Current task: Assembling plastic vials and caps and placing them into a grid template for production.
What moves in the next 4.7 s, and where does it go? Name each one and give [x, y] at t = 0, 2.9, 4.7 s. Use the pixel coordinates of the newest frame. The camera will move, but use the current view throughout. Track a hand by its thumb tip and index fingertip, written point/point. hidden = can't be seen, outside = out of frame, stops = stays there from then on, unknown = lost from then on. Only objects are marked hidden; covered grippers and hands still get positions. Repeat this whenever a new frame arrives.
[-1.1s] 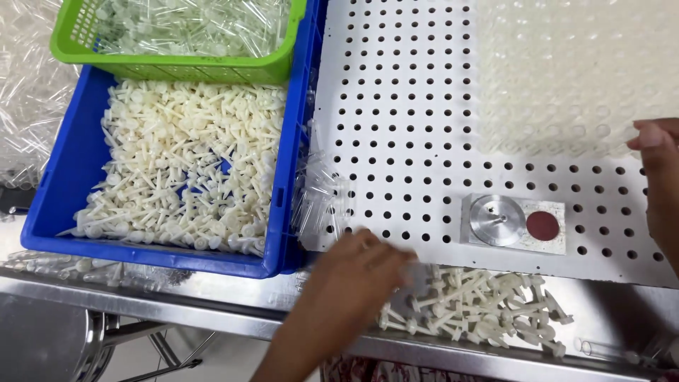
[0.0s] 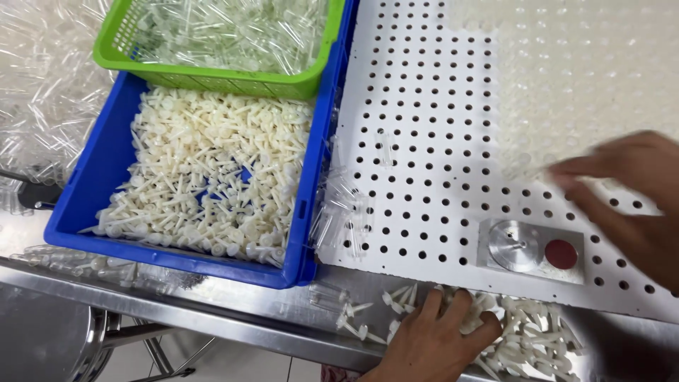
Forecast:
left hand: [475, 348]/[492, 325] [463, 280]/[466, 272] unknown
right hand: [581, 181]/[580, 163] [563, 305]/[541, 276] [374, 70]/[368, 57]

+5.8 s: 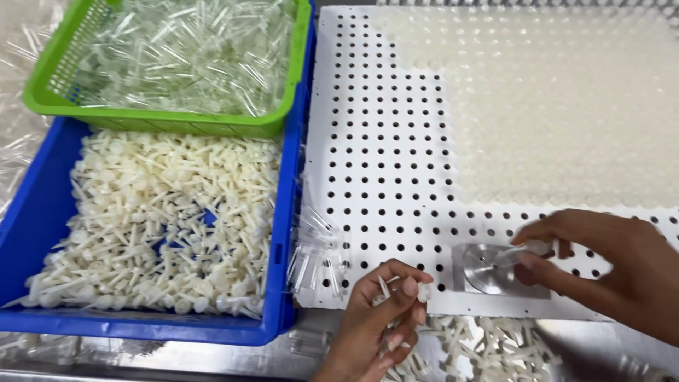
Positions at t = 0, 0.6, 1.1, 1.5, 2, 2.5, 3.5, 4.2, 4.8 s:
handful of white applicator caps: [386, 297] [390, 306] [392, 308] [373, 329] [386, 309] [389, 306] [389, 311] stops
clear plastic vial: [522, 253] [549, 274] [480, 306] [456, 296] [390, 30] hidden hidden hidden hidden
white applicator cap: [423, 292] [444, 302] [447, 310] [427, 299] hidden hidden hidden hidden hidden
clear plastic vial: hidden hidden hidden hidden hidden hidden [527, 259] [541, 286] [477, 304]
left hand: [408, 278]/[423, 282] [434, 303]/[434, 302] [438, 314]/[434, 314] [418, 300]/[414, 294] [383, 273]/[396, 293] [384, 284]/[403, 294] [436, 303]/[438, 289] [435, 297]/[432, 298] [434, 307]/[434, 308]
right hand: [520, 270]/[513, 247] [550, 294]/[541, 269] [500, 321]/[488, 302] [468, 297]/[466, 279] [384, 33]/[394, 30] [348, 65]/[349, 40] [533, 275]/[528, 253] [550, 312]/[533, 284] [492, 314]/[478, 294]

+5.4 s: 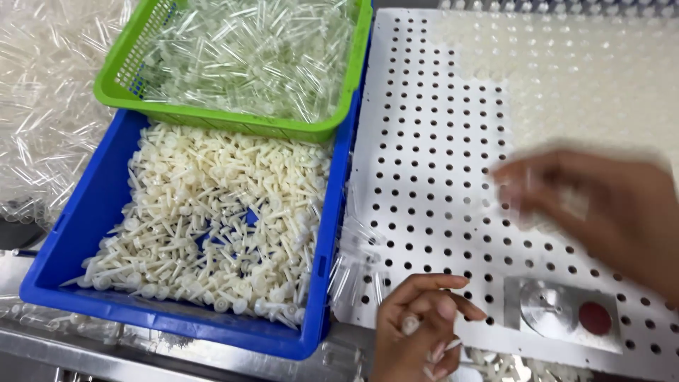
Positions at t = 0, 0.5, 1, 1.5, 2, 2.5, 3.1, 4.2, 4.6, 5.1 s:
handful of white applicator caps: [422, 335] [435, 301] [463, 357] [466, 352] [443, 339] [439, 339] hidden [433, 338] [411, 330] [421, 346]
clear plastic vial: [517, 193] [437, 31] hidden hidden hidden hidden hidden hidden hidden hidden
clear plastic vial: hidden hidden hidden [540, 271] [627, 308] [534, 341] [515, 335] hidden hidden hidden
white applicator cap: hidden [456, 304] [465, 317] [476, 333] [488, 350] [498, 340] [486, 342] hidden hidden hidden
clear plastic vial: hidden hidden hidden hidden hidden hidden hidden hidden [399, 242] [618, 283]
white applicator cap: hidden hidden hidden hidden hidden hidden hidden hidden [472, 333] [494, 345]
left hand: [452, 304]/[462, 290] [450, 300]/[455, 277] outside/[470, 376] [494, 355]/[496, 350] [489, 357]/[486, 347] [486, 340]/[487, 338] [463, 353]/[475, 335] [464, 337]/[458, 347] [470, 341]/[478, 322] [493, 354]/[491, 330]
right hand: [516, 201]/[503, 181] [432, 41]/[443, 32] [401, 303]/[399, 292] [538, 295]/[526, 263] [613, 316]/[618, 305] [570, 375]/[541, 335] [527, 335]/[520, 319] [384, 153]/[379, 141] [414, 258]/[416, 241] [581, 298]/[576, 277]

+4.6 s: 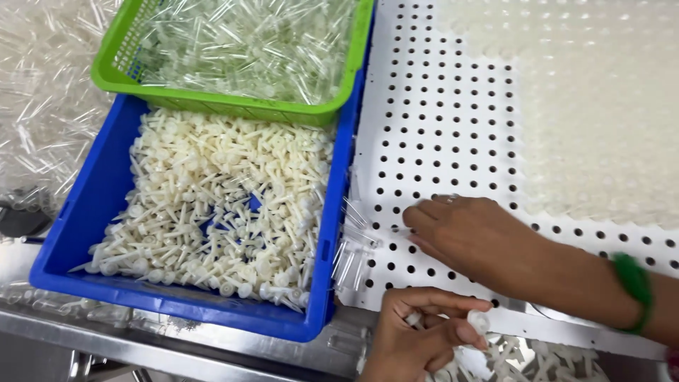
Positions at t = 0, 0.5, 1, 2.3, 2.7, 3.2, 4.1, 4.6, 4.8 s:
handful of white applicator caps: [415, 318] [424, 334] [434, 337] [426, 304] [431, 303] [459, 328] [475, 340] [440, 334] hidden
clear plastic vial: [403, 230] [631, 272] [626, 301] [506, 53] [458, 14] hidden hidden hidden hidden
white applicator cap: [477, 322] [499, 334] [514, 340] hidden hidden hidden hidden hidden hidden
clear plastic vial: hidden hidden hidden hidden hidden hidden hidden [472, 209] [508, 219]
white applicator cap: hidden hidden hidden hidden hidden hidden [464, 311] [460, 295] [479, 315]
left hand: [475, 329]/[483, 311] [498, 343]/[496, 319] [509, 346]/[505, 337] [437, 287]/[451, 254] [411, 267]/[442, 255] [455, 299]/[481, 278] [481, 318]/[492, 289] [450, 293]/[477, 294] [468, 315]/[488, 300]
right hand: [419, 247]/[421, 229] [591, 288]/[586, 266] [611, 319]/[609, 297] [509, 55]/[519, 49] [447, 23]/[465, 6] [366, 242]/[371, 228] [382, 249]/[381, 226] [452, 232]/[450, 211] [505, 240]/[504, 214]

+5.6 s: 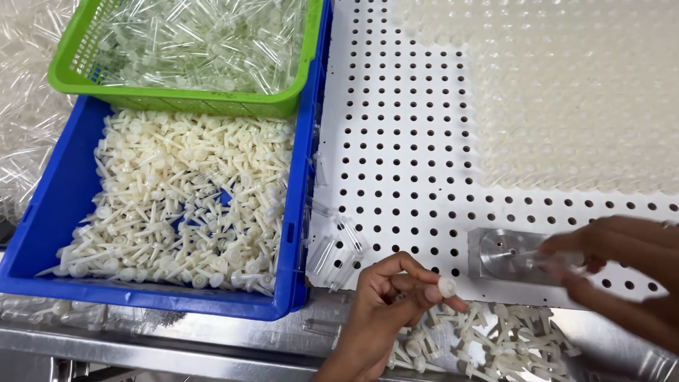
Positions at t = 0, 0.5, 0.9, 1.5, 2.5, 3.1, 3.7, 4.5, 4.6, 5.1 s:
clear plastic vial: [552, 260] [479, 294] [452, 274] [377, 15] hidden hidden hidden hidden hidden hidden
white applicator cap: [447, 286] [446, 295] [425, 280] hidden hidden hidden hidden hidden hidden hidden
clear plastic vial: hidden hidden hidden hidden [471, 202] [568, 255] [490, 287] [477, 99] [451, 28] hidden
white applicator cap: hidden hidden hidden hidden [438, 290] [453, 279] [456, 290] hidden hidden hidden
left hand: [437, 286]/[433, 286] [438, 295]/[432, 294] [418, 283]/[408, 282] [412, 278]/[435, 252] [445, 283]/[437, 280] [449, 281]/[443, 278] [447, 295]/[446, 289] unknown
right hand: [545, 283]/[533, 259] [498, 308]/[486, 285] [464, 275]/[460, 260] [369, 21]/[382, 6] [490, 221]/[476, 202] [565, 277]/[556, 252] [505, 297]/[495, 280] [467, 116]/[483, 121] [445, 25]/[455, 21] [376, 82]/[374, 49]

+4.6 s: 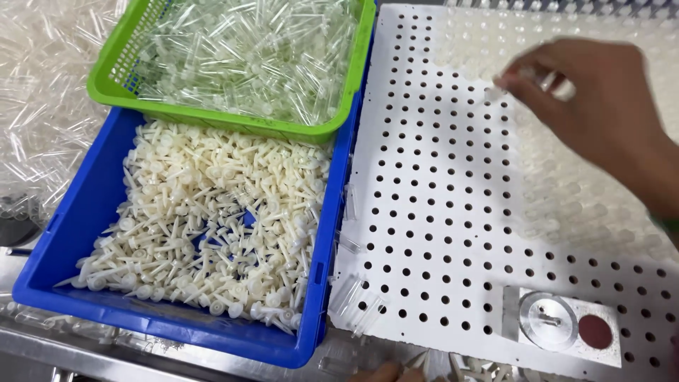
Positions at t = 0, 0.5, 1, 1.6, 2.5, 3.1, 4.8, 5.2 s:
clear plastic vial: hidden hidden [413, 336] [541, 267] [645, 345] [572, 361] hidden hidden
white applicator cap: hidden hidden hidden hidden [479, 371] [504, 368] hidden hidden
clear plastic vial: [345, 296] [345, 296] [345, 296] [345, 296] [345, 296] [345, 296] [341, 310] hidden
right hand: [502, 84]/[512, 79] [418, 132]/[419, 98] [420, 362]/[418, 333] [533, 289]/[539, 262] [635, 359]/[638, 334] outside/[574, 354] [356, 335]/[346, 318] [455, 303]/[458, 287]

